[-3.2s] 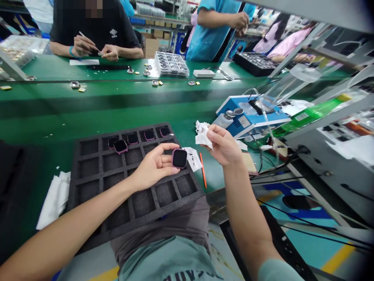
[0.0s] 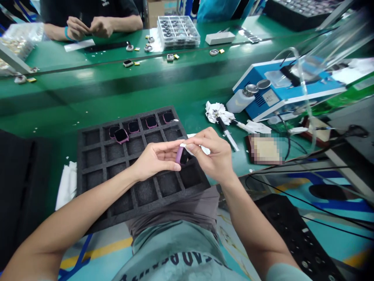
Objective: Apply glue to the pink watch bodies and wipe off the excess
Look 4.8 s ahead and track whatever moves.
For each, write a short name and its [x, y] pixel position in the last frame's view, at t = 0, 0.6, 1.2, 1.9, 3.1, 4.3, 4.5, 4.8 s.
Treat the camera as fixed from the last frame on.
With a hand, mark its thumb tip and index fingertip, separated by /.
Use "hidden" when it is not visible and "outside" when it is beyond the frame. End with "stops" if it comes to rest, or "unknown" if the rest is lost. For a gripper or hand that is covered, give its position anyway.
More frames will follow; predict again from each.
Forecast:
pink watch body: [183, 156] [180, 145] [177, 142] [181, 156] [174, 145] [175, 152] [173, 148] [164, 136]
small white wipe: [185, 147] [206, 149] [182, 155] [182, 141] [173, 140] [193, 144] [204, 140] [200, 132]
left hand: [182, 173]/[185, 142] [179, 155]/[183, 138] [181, 155]/[180, 137] [184, 169]/[181, 146] [183, 158]/[171, 138] [180, 165]/[175, 144] [178, 161]/[172, 141] [172, 148]/[159, 129]
right hand: [188, 144]/[182, 145] [206, 139]/[201, 138] [186, 148]/[180, 150] [184, 140]/[181, 144] [172, 136]/[171, 138] [197, 135]/[198, 133] [205, 128]/[207, 124] [196, 121]/[199, 120]

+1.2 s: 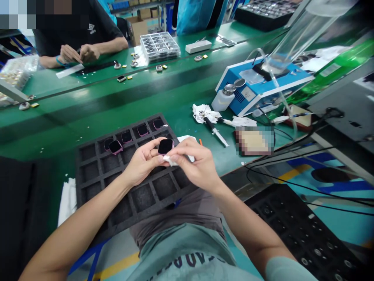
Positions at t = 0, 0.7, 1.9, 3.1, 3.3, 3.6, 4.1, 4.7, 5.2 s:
pink watch body: [165, 148] [170, 160] [164, 151] [165, 157] [163, 154] [153, 144] [151, 141] [166, 154] [160, 159]
small white wipe: [170, 159] [171, 146] [163, 147] [182, 148] [190, 143] [185, 136] [183, 170] [174, 149] [162, 158]
left hand: [169, 159]/[168, 142] [174, 172]/[170, 151] [173, 162]/[162, 144] [171, 169]/[164, 150] [169, 165]/[161, 148] [161, 154]/[149, 138] [160, 151]/[146, 137] [171, 166]/[164, 149] [166, 163]/[163, 151]
right hand: [173, 153]/[168, 155] [172, 145]/[170, 149] [162, 143]/[161, 145] [183, 139]/[185, 137] [188, 132]/[191, 128] [180, 127]/[184, 125] [187, 155]/[188, 151] [177, 153]/[176, 155] [163, 148]/[160, 150]

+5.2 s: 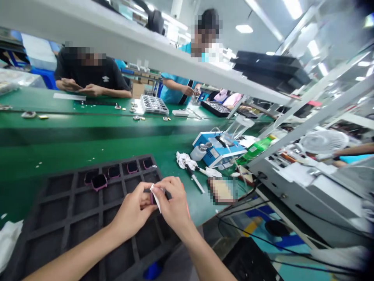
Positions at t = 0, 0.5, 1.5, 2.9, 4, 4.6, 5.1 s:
pink watch body: [153, 198] [157, 195] [159, 187] [165, 197] [168, 197] [165, 201] [162, 200]
small white wipe: [156, 197] [164, 193] [176, 199] [171, 185] [185, 198] [172, 206] [170, 212]
left hand: [159, 203]/[158, 189] [160, 202]/[155, 187] [165, 200]/[156, 181] [169, 213]/[165, 188] [170, 214]/[166, 188] [171, 221]/[166, 193] [170, 219]/[160, 193]
right hand: [158, 186]/[155, 188] [158, 185]/[158, 187] [175, 192]/[174, 196] [172, 184]/[173, 188] [187, 197]/[188, 201] [168, 201]/[170, 204] [167, 201]/[169, 206]

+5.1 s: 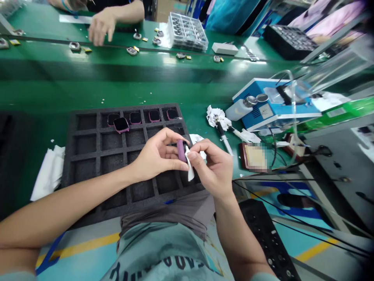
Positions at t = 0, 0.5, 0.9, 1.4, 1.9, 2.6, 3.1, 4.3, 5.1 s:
pink watch body: [182, 151] [180, 145] [178, 142] [181, 146] [183, 145] [179, 141] [179, 140] [177, 142] [183, 153]
small white wipe: [190, 164] [186, 160] [185, 159] [186, 157] [192, 147] [185, 157] [209, 145] [174, 147] [184, 146]
left hand: [189, 170]/[180, 143] [189, 167]/[180, 138] [188, 163]/[175, 140] [188, 161]/[180, 137] [189, 167]/[182, 137] [187, 162]/[175, 135] [188, 160]/[177, 132] [185, 162]/[178, 138] [186, 169]/[183, 146]
right hand: [188, 153]/[189, 158] [186, 146]/[185, 151] [184, 144]/[185, 149] [184, 144]/[184, 149] [195, 134]/[193, 139] [183, 145]/[184, 150] [217, 135]/[216, 138] [181, 146]/[179, 148] [186, 148]/[184, 153]

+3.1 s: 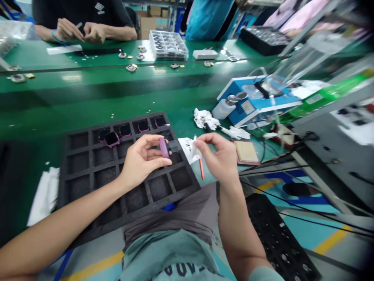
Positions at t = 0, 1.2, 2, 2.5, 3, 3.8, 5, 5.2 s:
pink watch body: [164, 148] [164, 150] [171, 159] [170, 157] [171, 157] [171, 160] [175, 159] [175, 160]
small white wipe: [195, 148] [161, 155] [171, 153] [174, 167] [175, 169] [176, 165] [182, 158] [184, 158]
left hand: [174, 166]/[162, 141] [173, 168]/[166, 145] [176, 175]/[171, 152] [178, 171]/[170, 152] [176, 169]/[170, 154] [177, 171]/[173, 156] [180, 174]/[174, 154] [181, 175]/[174, 154]
right hand: [200, 138]/[200, 141] [168, 153]/[166, 156] [173, 155]/[172, 159] [175, 163]/[174, 164] [175, 160]/[174, 163] [174, 157]/[174, 162] [182, 148]/[183, 151] [184, 149]/[185, 150]

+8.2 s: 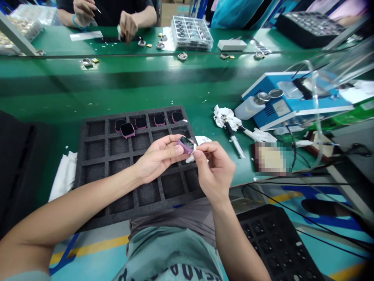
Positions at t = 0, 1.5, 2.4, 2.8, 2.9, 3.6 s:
pink watch body: [186, 145] [183, 145] [186, 147] [187, 153] [186, 156] [189, 149]
small white wipe: [192, 154] [258, 96] [185, 155] [188, 144] [185, 150] [196, 136]
left hand: [185, 149]/[185, 138] [191, 163]/[183, 137] [192, 166]/[188, 141] [192, 169]/[192, 144] [192, 169]/[192, 144] [192, 166]/[192, 139]
right hand: [195, 151]/[194, 153] [259, 96]/[259, 96] [187, 152]/[184, 154] [190, 148]/[187, 151] [189, 150]/[186, 153] [198, 134]/[195, 137]

